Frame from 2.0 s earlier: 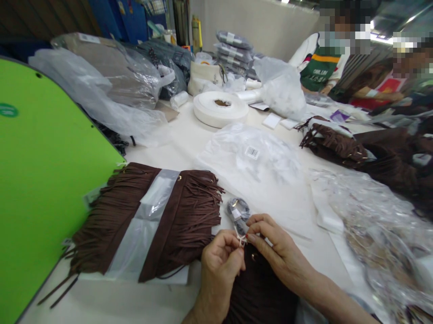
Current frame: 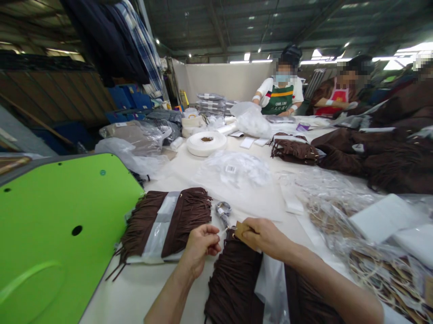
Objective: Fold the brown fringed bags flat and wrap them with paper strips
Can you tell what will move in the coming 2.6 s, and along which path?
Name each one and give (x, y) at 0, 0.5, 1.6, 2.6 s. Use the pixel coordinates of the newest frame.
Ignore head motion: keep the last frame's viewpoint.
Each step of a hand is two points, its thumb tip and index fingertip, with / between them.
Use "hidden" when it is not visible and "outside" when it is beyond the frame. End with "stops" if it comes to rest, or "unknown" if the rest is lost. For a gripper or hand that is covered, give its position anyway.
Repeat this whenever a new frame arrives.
cardboard hang tag with string: (244, 234) (233, 255) (218, 241) hidden
left hand: (220, 238)/(218, 232) (222, 253)/(216, 251) (218, 248)/(222, 246) unknown
right hand: (245, 234)/(244, 239) (233, 256)/(230, 249) (224, 246)/(219, 247) (234, 217)/(224, 214)

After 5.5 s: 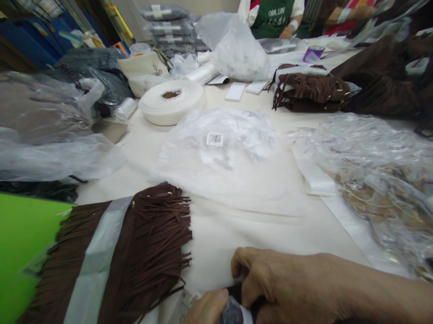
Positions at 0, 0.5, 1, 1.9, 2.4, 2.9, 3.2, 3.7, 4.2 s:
brown fringed bag: (284, 317) (285, 320) outside outside outside outside outside outside outside
right hand: outside (258, 294)/(237, 306) (257, 292)/(237, 295) (253, 287)/(235, 280) (272, 272)/(262, 278) (272, 309)/(261, 291) outside outside outside

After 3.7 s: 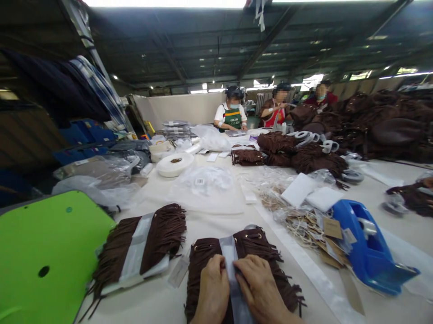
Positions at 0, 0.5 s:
translucent white paper strip: (235, 274) (233, 265)
left hand: (220, 268)/(229, 264) (222, 259)/(223, 260)
right hand: (240, 276)/(232, 271) (231, 289)/(231, 280)

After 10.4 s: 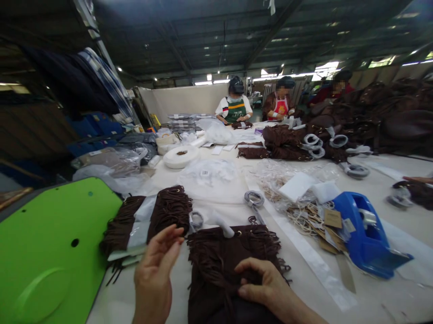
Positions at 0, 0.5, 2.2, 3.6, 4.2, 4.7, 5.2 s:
brown fringed bag: (231, 272) (231, 270) (234, 274) (230, 278) (234, 281) (233, 278) (232, 272)
left hand: (182, 247)/(178, 232) (176, 277)/(186, 284) (221, 311)/(217, 287) (196, 305)/(209, 298) (235, 314)/(226, 283) (216, 275)/(217, 278) (190, 261)/(189, 262)
right hand: (239, 295)/(235, 275) (243, 291)/(239, 279) (247, 303)/(242, 301) (231, 285)/(238, 293) (231, 289)/(239, 296) (248, 304)/(247, 277) (241, 255)/(242, 255)

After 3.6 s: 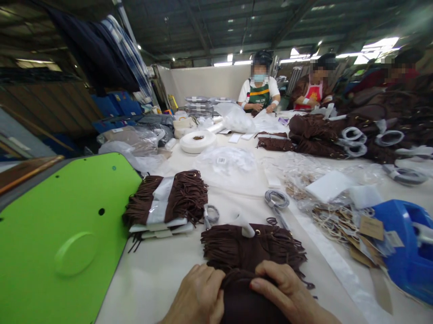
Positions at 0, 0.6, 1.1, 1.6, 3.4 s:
left hand: (212, 290)/(225, 286) (254, 310)/(245, 276) (238, 269)/(238, 272) (209, 248)/(207, 248) (222, 275)/(215, 277)
right hand: (251, 280)/(256, 288) (250, 284)/(257, 291) (271, 305)/(270, 276) (264, 252)/(262, 251) (282, 294)/(290, 270)

